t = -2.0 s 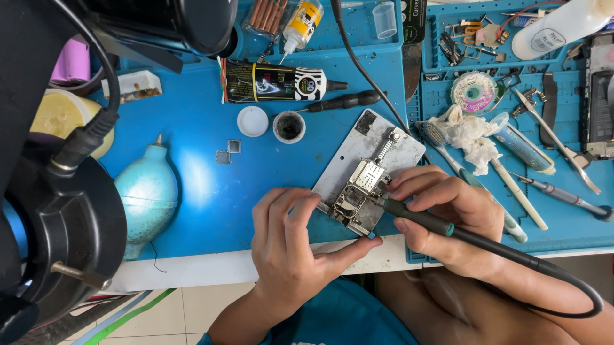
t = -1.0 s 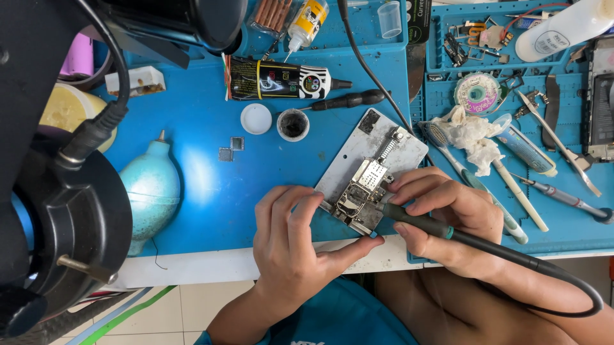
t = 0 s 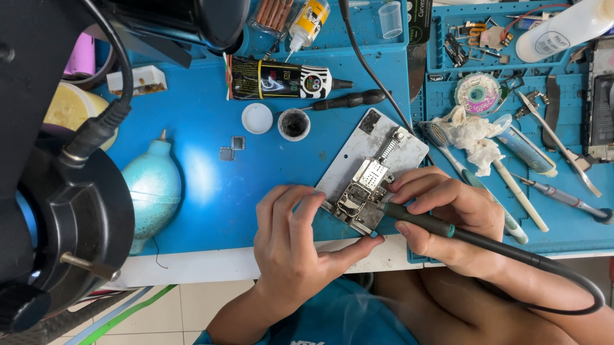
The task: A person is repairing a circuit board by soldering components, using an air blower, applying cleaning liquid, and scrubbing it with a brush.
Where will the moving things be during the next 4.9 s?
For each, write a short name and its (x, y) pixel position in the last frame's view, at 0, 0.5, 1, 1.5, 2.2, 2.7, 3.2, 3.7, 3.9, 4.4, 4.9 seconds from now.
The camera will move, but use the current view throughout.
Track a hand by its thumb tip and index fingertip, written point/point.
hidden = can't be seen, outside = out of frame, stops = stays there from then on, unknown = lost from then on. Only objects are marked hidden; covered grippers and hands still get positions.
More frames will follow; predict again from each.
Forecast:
soldering iron with green grip and black cord: (450, 231) (452, 230) (453, 231) (456, 230) (457, 232) (455, 233) (456, 233) (458, 234) (458, 234) (504, 229) (492, 223)
metal holder with clamped circuit board: (371, 172) (372, 173) (372, 173) (373, 174) (375, 173) (373, 173) (374, 173) (375, 174) (374, 174) (373, 172) (353, 166)
left hand: (383, 237)/(320, 201) (381, 235)/(323, 199) (381, 234)/(322, 199) (382, 234)/(322, 200) (383, 236)/(322, 201) (383, 235)/(322, 201) (383, 236)/(323, 201) (383, 236)/(322, 200) (382, 236)/(323, 200) (369, 230)/(320, 200) (353, 222)/(301, 210)
right hand: (402, 227)/(414, 213) (403, 226)/(415, 211) (404, 227)/(416, 212) (407, 226)/(421, 211) (407, 226)/(420, 213) (406, 229)/(419, 214) (408, 229)/(420, 215) (409, 228)/(421, 214) (408, 231)/(420, 216) (450, 225)/(466, 211) (443, 219)/(462, 207)

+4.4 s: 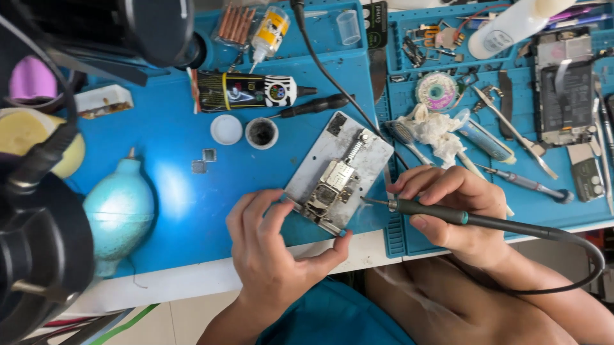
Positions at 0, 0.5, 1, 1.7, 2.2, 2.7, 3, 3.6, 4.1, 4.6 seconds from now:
soldering iron with green grip and black cord: (463, 218) (456, 213) (466, 226) (477, 219) (567, 178) (516, 229) (482, 223) (455, 201) (422, 223) (488, 204)
metal holder with clamped circuit board: (339, 173) (320, 170) (322, 170) (322, 170) (315, 174) (315, 174) (315, 174) (315, 176) (318, 203) (333, 196)
left hand: (343, 231)/(291, 205) (327, 224)/(273, 217) (329, 224)/(274, 218) (334, 229)/(277, 217) (325, 265)/(247, 231) (342, 344)/(257, 277) outside/(367, 300) (334, 216)/(270, 186) (321, 257)/(272, 191) (322, 246)/(287, 185)
right hand: (416, 218)/(429, 204) (412, 213)/(429, 201) (418, 220)/(434, 217) (431, 218)/(447, 212) (487, 214)/(477, 222) (453, 211)/(479, 199) (427, 220)/(444, 208) (407, 204)/(420, 187) (380, 227)/(386, 208) (435, 201)/(451, 183)

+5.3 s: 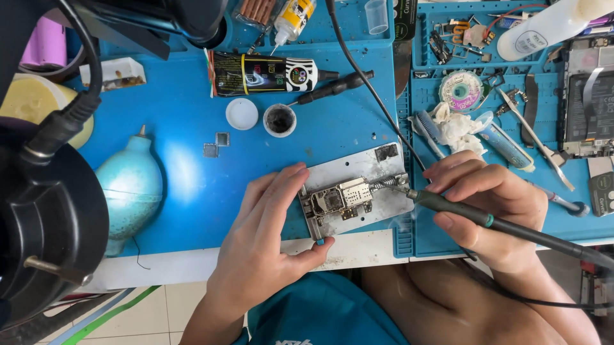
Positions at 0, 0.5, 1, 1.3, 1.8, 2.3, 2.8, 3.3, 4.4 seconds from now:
soldering iron with green grip and black cord: (488, 220) (492, 218) (497, 222) (458, 233) (435, 224) (428, 223) stops
left hand: (332, 239)/(306, 174) (331, 247)/(305, 177) (327, 248)/(298, 194) (335, 243)/(310, 195) (327, 243)/(310, 183) (328, 245)/(309, 178) stops
right hand: (438, 217)/(451, 200) (442, 213)/(457, 196) (447, 217)/(460, 201) (410, 230)/(423, 213) (388, 222)/(399, 204) (384, 221)/(391, 204) stops

